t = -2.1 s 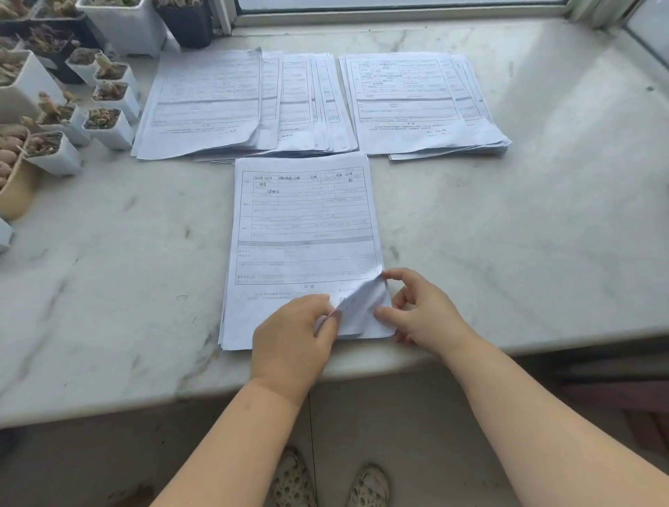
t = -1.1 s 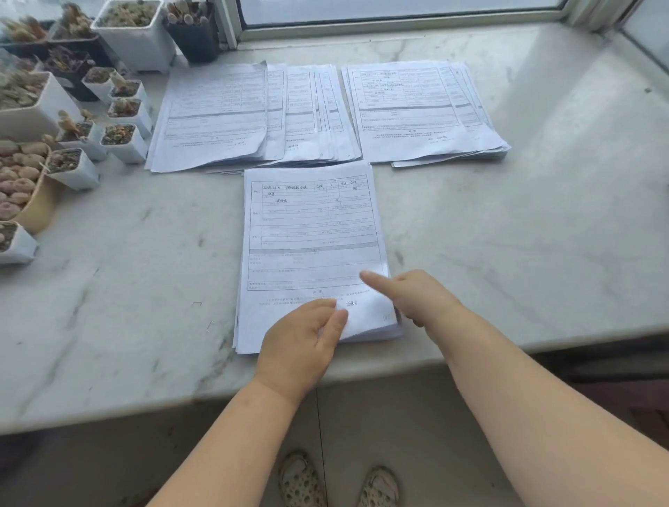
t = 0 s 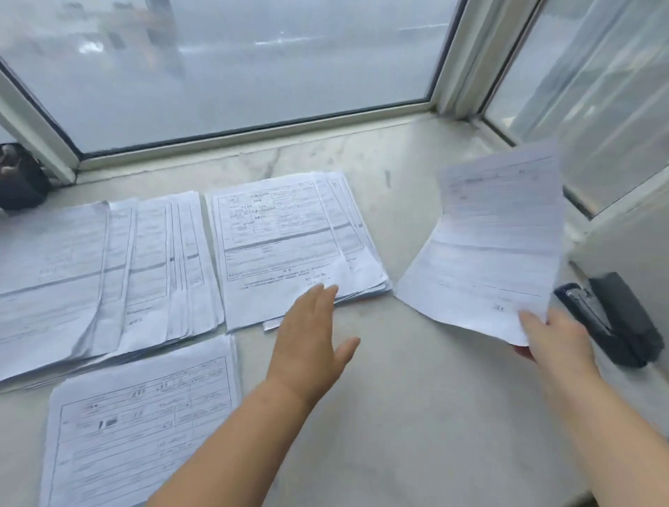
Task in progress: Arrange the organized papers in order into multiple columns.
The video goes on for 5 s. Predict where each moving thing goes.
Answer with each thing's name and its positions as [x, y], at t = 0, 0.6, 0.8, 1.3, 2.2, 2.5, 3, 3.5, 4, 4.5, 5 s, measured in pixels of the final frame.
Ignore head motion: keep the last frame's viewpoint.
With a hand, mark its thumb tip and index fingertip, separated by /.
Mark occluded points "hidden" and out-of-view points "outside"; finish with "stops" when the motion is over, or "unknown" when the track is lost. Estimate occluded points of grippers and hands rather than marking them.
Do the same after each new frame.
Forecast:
printed form with handwritten header: [493, 246] [478, 225] [454, 228] [448, 224] stops
set of printed forms with ink blot: [141, 444] [141, 444] [141, 444] [141, 444] [141, 444] [141, 444] [179, 461] stops
left hand: [358, 329]/[333, 276] [333, 301]/[327, 262] [309, 300]/[315, 260] [373, 293]/[340, 270] outside outside outside outside outside outside outside
right hand: [523, 314]/[514, 310] [532, 246]/[523, 248] [512, 243]/[505, 250] [491, 261]/[493, 243] outside outside outside outside outside outside outside

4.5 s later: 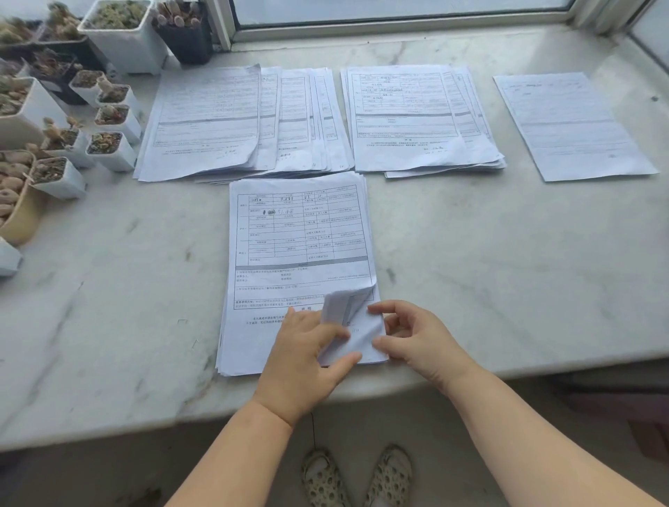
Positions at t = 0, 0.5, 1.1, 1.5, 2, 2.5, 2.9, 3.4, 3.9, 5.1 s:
set of printed forms with ink blot: [301, 268] [299, 268] [298, 257] [518, 77] [518, 28] [438, 65] [417, 83] [418, 81] [374, 100] [380, 119]
wide fanned pile of forms: [244, 122] [244, 122] [244, 122] [244, 122] [244, 122] [244, 122] [244, 122] [241, 126] [230, 118] [245, 121]
left hand: [356, 350]/[348, 338] [338, 332]/[340, 301] [323, 290]/[340, 298] [357, 161]/[354, 136] [424, 165]/[409, 138] [376, 153]/[357, 126] [350, 160]/[327, 143] [302, 163]/[313, 149] [291, 153]/[290, 154] [349, 355]/[354, 330]
right hand: [374, 341]/[366, 312] [378, 343]/[369, 312] [377, 298]/[383, 307] [516, 162]/[516, 147] [512, 97]/[522, 87] [434, 127]/[437, 116] [430, 139]/[423, 128] [433, 140]/[424, 127] [419, 140]/[409, 137] [390, 335]/[390, 334]

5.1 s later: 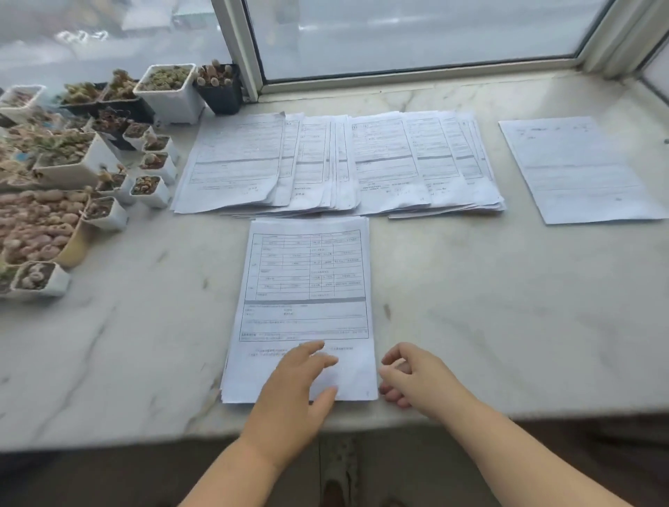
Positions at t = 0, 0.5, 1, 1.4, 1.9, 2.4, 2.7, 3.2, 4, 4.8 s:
set of printed table forms: [303, 303] [307, 302] [307, 302] [307, 303] [307, 302] [305, 303] [304, 303] [303, 302] [451, 150] [373, 119]
left hand: [339, 387]/[345, 363] [342, 402]/[341, 374] [323, 367]/[320, 376] [328, 380]/[315, 395] [326, 379]/[318, 395] [319, 369]/[312, 384] [334, 397]/[325, 383] [304, 367]/[305, 332] [290, 257]/[296, 234] [352, 210]/[344, 187]
right hand: [382, 370]/[381, 369] [363, 385]/[370, 374] [364, 384]/[369, 375] [360, 372]/[373, 371] [359, 369]/[355, 370] [358, 356]/[371, 390] [361, 357]/[355, 371] [358, 367]/[358, 348] [454, 224]/[455, 214] [379, 163]/[381, 157]

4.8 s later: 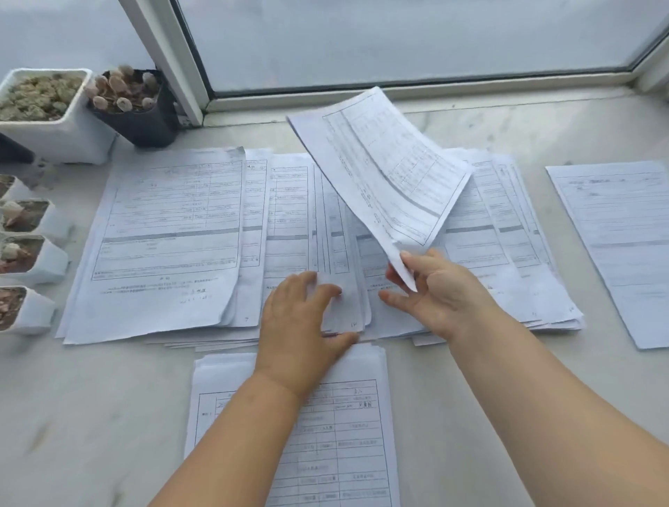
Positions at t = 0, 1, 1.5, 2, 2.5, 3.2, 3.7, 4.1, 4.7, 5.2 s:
set of printed table forms: [385, 180] [344, 186] [346, 187] [444, 152] [368, 231] stops
set of signed printed forms: [319, 444] [319, 444] [319, 444] [319, 444] [319, 444] [319, 444] [319, 444] [292, 444] stops
wide fanned pile of forms: [214, 246] [212, 242] [209, 241] [191, 234] [213, 238] [224, 226] stops
left hand: [357, 330]/[342, 289] [326, 307]/[326, 298] [350, 327]/[328, 288] [233, 285]/[249, 304] [303, 328]/[329, 295] outside outside outside outside outside
right hand: [397, 257]/[403, 254] [365, 260]/[364, 249] [363, 260]/[356, 246] [478, 237]/[465, 232] [381, 283]/[372, 278] outside outside outside outside outside

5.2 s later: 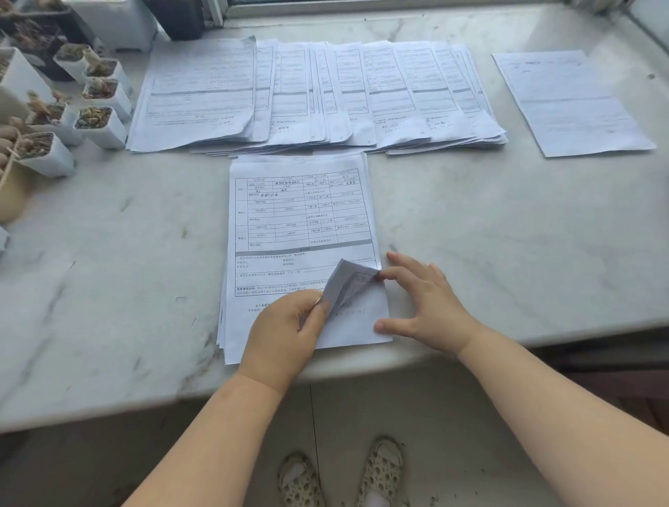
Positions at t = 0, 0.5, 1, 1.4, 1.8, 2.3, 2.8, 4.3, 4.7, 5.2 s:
set of signed printed forms: [303, 252] [304, 251] [304, 251] [463, 123] [652, 24] [549, 110] [543, 107] [537, 101] stops
printed table form: hidden hidden hidden [277, 237] [277, 237] [277, 237] [277, 237] [277, 237] [277, 237] [301, 247]
left hand: [324, 303]/[320, 318] [326, 307]/[326, 321] [335, 310]/[340, 320] [454, 192]/[459, 169] [525, 161]/[506, 110] [523, 125]/[467, 113] [443, 143]/[452, 121] [351, 321]/[351, 291] [362, 339]/[355, 305] [358, 330]/[356, 312]
right hand: [373, 325]/[373, 276] [371, 308]/[382, 279] [376, 301]/[360, 300] [531, 199]/[526, 179] outside [616, 129]/[607, 121] [607, 129]/[606, 132] [441, 307]/[439, 304] [388, 315]/[385, 286] [375, 305]/[384, 281]

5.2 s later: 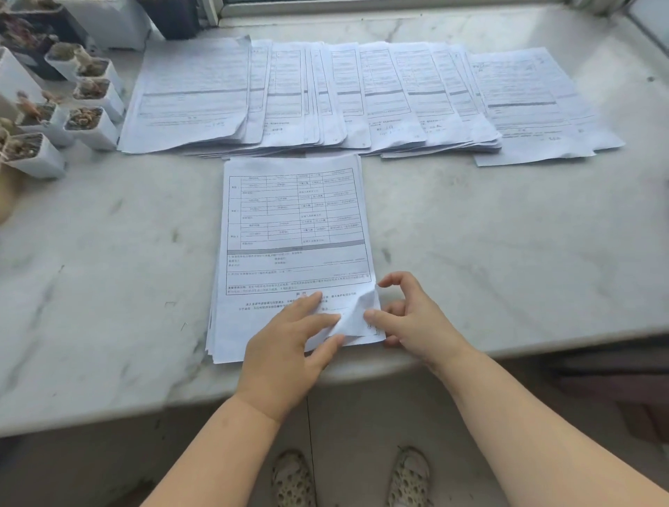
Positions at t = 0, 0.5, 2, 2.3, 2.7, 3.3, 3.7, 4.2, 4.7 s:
printed table form: [296, 250] [298, 250] [303, 252] [304, 247] [363, 193] [483, 73] [449, 87] [459, 98] [460, 99]
left hand: [347, 338]/[347, 319] [324, 330]/[333, 321] [324, 320]/[332, 333] [307, 314]/[325, 302] [337, 211]/[294, 168] [466, 119]/[457, 102] [469, 141]/[439, 127] [439, 146]/[449, 114] [425, 126]/[440, 70]
right hand: [366, 312]/[376, 287] [366, 314]/[367, 273] [373, 281]/[376, 318] [387, 291]/[395, 310] [488, 226]/[472, 226] [560, 94]/[556, 76] [498, 102]/[492, 91] [496, 113]/[490, 101] [495, 115]/[487, 104]

